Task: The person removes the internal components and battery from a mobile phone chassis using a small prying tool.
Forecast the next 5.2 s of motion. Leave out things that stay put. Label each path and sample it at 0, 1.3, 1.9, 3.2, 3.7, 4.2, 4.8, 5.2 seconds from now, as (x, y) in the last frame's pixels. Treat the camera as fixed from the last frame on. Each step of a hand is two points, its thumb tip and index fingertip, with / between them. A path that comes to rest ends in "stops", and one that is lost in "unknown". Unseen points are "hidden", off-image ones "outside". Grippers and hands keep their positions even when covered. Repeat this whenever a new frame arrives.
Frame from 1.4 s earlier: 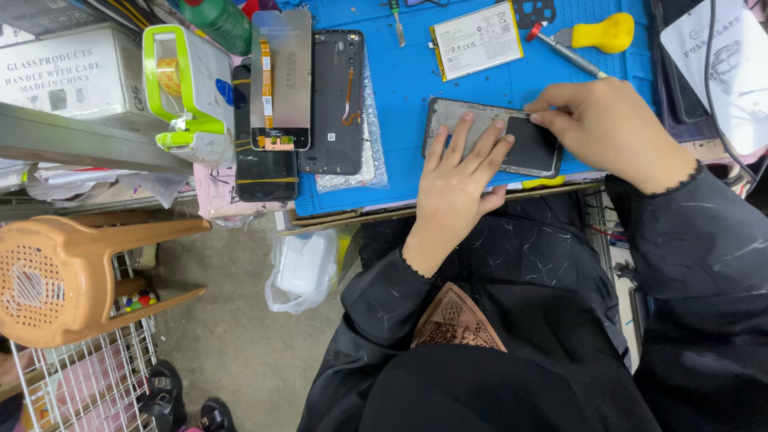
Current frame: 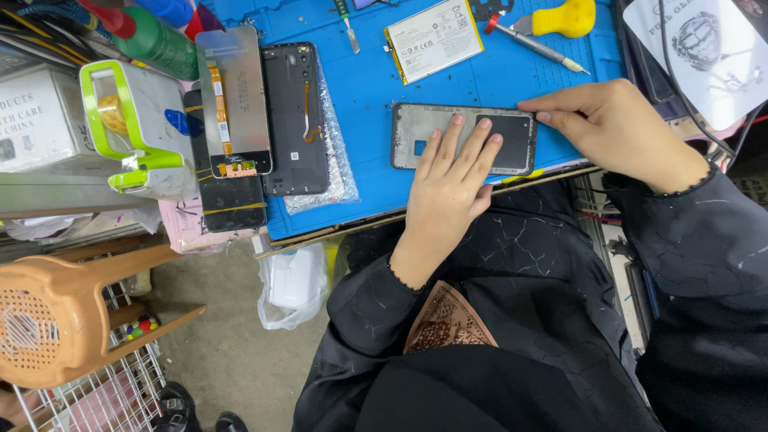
small thin metal prying blade: (532, 110) hidden hidden hidden hidden (547, 79) (531, 111) (527, 111)
right hand: (547, 118)/(529, 106) (538, 114)/(520, 103) (511, 111)/(497, 101) (516, 113)/(499, 102) (530, 116)/(517, 102) (549, 93)/(532, 79) (547, 119)/(537, 105) (541, 115)/(533, 105)

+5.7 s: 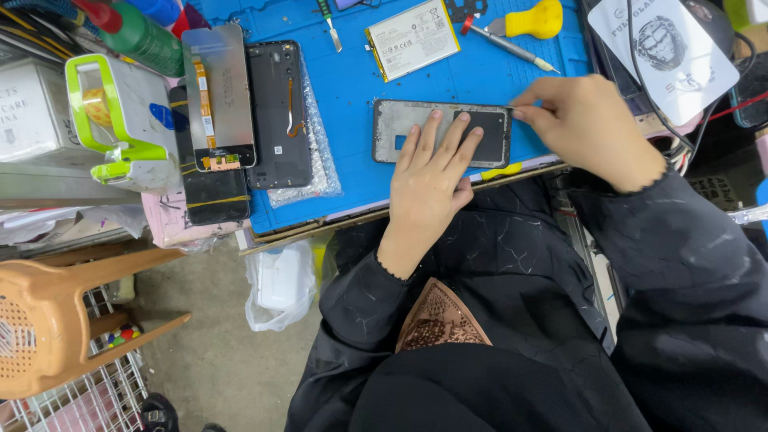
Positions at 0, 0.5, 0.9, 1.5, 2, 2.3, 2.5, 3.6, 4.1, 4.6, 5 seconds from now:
small thin metal prying blade: (509, 108) (512, 107) (507, 107) (512, 109) (515, 111) hidden hidden hidden hidden (488, 107) (473, 109)
right hand: (515, 109)/(517, 103) (531, 116)/(521, 100) (524, 113)/(517, 102) (494, 111)/(482, 101) (535, 116)/(524, 102) (522, 116)/(505, 112) (530, 118)/(511, 110) (521, 116)/(507, 111) (505, 115)/(495, 106) (502, 112)/(498, 103) (492, 113)/(486, 103)

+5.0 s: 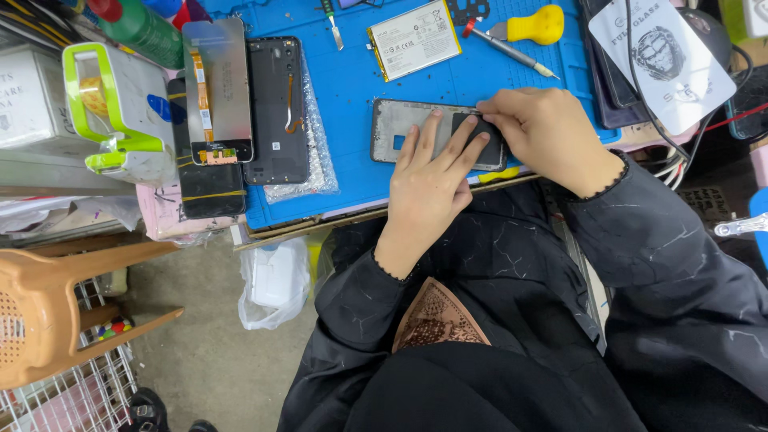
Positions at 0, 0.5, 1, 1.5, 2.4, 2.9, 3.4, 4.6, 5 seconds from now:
small thin metal prying blade: (475, 112) (480, 108) (499, 112) (482, 109) (487, 109) (463, 107) (466, 95) (469, 118) (518, 109)
left hand: (457, 178)/(486, 131) (456, 178)/(484, 131) (457, 179)/(484, 132) (456, 180)/(484, 133) (458, 187)/(485, 137) (457, 185)/(481, 138) (458, 188)/(483, 144) (462, 185)/(486, 147) (483, 180)/(487, 140)
right hand: (494, 116)/(489, 106) (498, 115)/(489, 104) (511, 117)/(504, 107) (502, 117)/(495, 106) (506, 118)/(495, 104) (480, 113)/(473, 101) (481, 99)/(468, 87) (492, 123)/(481, 112) (531, 119)/(516, 104)

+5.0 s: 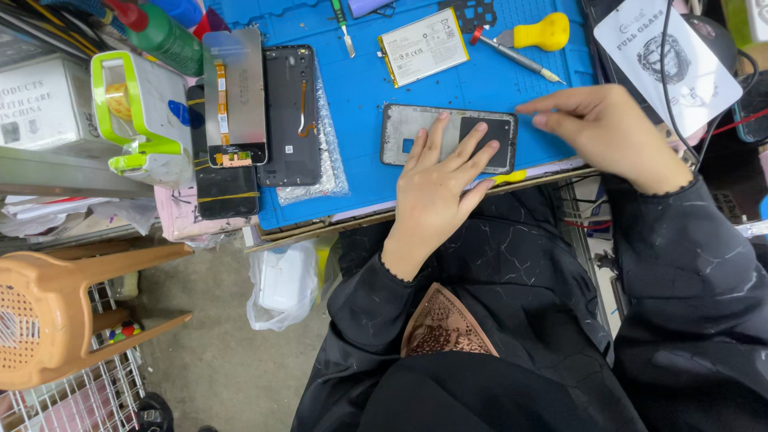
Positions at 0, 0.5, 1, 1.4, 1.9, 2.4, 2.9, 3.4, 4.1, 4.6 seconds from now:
small thin metal prying blade: (526, 112) (500, 111) (464, 109) (463, 106) (465, 108) (466, 109) (456, 108) (463, 108) (444, 107) (430, 106)
left hand: (491, 181)/(496, 142) (486, 176)/(487, 144) (482, 178)/(484, 146) (467, 184)/(467, 138) stops
right hand: (539, 121)/(524, 107) (513, 120)/(503, 106) (476, 112)/(463, 103) (476, 113)/(463, 101) (479, 112)/(468, 101) (479, 114)/(467, 102) (472, 111)/(461, 102) (473, 111)/(466, 100) (426, 108)/(415, 100) (443, 109)/(431, 101)

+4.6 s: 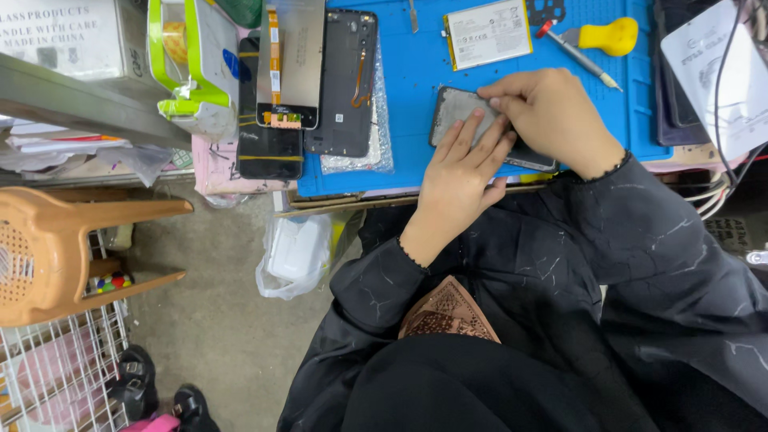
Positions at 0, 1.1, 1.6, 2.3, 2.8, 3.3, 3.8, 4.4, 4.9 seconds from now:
gray and black phone chassis: (496, 128) (492, 128) (497, 128) (498, 129) (496, 130) (508, 134) (521, 128) (518, 158) (518, 155)
small thin metal prying blade: (481, 96) (461, 93) (466, 87) (514, 104) (486, 96) (588, 149) (579, 96) (549, 89) (538, 91)
left hand: (500, 178)/(512, 133) (498, 176)/(507, 137) (500, 177)/(512, 132) (510, 179)/(512, 134) (515, 176)/(507, 134) (510, 171)/(513, 106) (536, 161)/(519, 109) (532, 178)/(516, 120) (533, 169)/(523, 113)
right hand: (494, 101)/(483, 92) (476, 98)/(463, 88) (477, 93)/(476, 83) (526, 108)/(530, 103) (496, 103)/(500, 99) (585, 156)/(590, 152) (569, 108)/(572, 101) (548, 99)/(547, 74) (549, 97)/(545, 86)

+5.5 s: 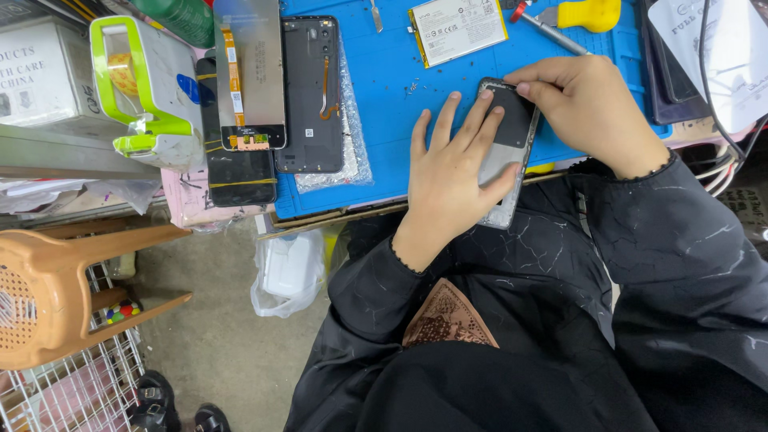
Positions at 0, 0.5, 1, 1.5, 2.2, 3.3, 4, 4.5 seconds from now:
small thin metal prying blade: (509, 84) (508, 83) (499, 84) (493, 82) (489, 84) (487, 86) (518, 135) (512, 88)
left hand: (515, 167)/(495, 111) (515, 166)/(496, 110) (512, 167)/(497, 108) (512, 168)/(496, 109) (513, 169)/(500, 111) (512, 170)/(499, 112) (506, 145)/(507, 131) (489, 135)/(488, 99)
right hand: (523, 89)/(513, 77) (526, 86)/(514, 76) (514, 83)/(506, 73) (509, 85)/(497, 76) (500, 84)/(495, 78) (497, 90)/(494, 86) (533, 144)/(527, 133) (527, 94)/(517, 82)

